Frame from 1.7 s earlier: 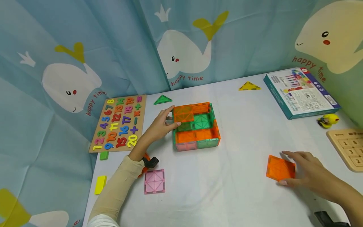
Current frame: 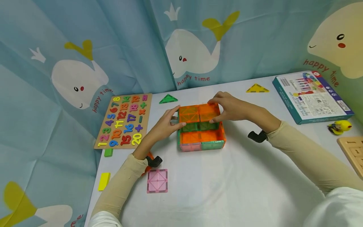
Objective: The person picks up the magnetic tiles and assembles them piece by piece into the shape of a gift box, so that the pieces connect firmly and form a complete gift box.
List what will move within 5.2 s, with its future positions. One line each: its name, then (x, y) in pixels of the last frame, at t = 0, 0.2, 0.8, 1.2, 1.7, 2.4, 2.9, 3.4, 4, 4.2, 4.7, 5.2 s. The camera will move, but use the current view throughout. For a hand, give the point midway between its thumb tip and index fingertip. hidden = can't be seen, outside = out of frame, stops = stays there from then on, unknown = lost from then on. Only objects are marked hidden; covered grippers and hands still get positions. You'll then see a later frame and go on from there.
orange square magnetic tile: (149, 162) (149, 162) (149, 162) (149, 162) (145, 161) (151, 154) (162, 148) (162, 136) (186, 138) stops
left hand: (190, 114) (190, 114) (190, 114) (177, 123) (150, 163) (157, 156) (168, 153) (164, 142) (190, 147) (192, 147) (194, 143) (195, 143)

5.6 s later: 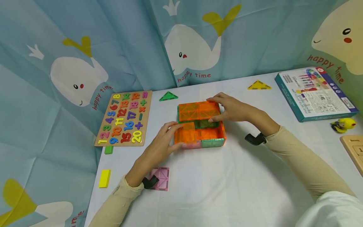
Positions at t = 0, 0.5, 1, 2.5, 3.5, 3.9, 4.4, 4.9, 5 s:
pink square magnetic tile: (160, 179) (160, 179) (160, 179) (164, 172) (215, 130) (213, 129) stops
left hand: (191, 135) (194, 132) (195, 131) (173, 171) (224, 130) (222, 127) (215, 126) (198, 124) (197, 124)

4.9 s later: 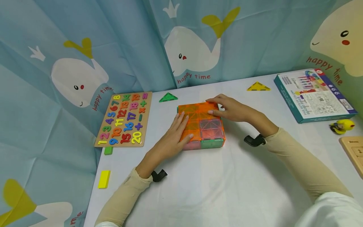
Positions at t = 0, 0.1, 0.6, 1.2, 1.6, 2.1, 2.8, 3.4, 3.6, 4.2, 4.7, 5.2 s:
yellow triangular magnetic tile: (258, 87) (258, 87) (258, 87) (256, 87) (253, 89) (231, 95) (211, 115) stops
green triangular magnetic tile: (168, 98) (168, 98) (168, 98) (168, 98) (168, 98) (168, 98) (168, 98) (168, 98) (168, 98) (169, 97) (164, 98) (177, 114)
right hand: (215, 107) (215, 107) (223, 101) (267, 87) (267, 89) (241, 97) (222, 118) stops

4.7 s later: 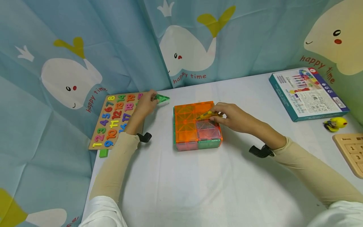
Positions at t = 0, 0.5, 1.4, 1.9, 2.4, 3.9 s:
green triangular magnetic tile: (160, 98) (173, 115) (181, 117) (181, 117) (182, 117) hidden
left hand: (166, 98) (180, 116) (190, 119) stops

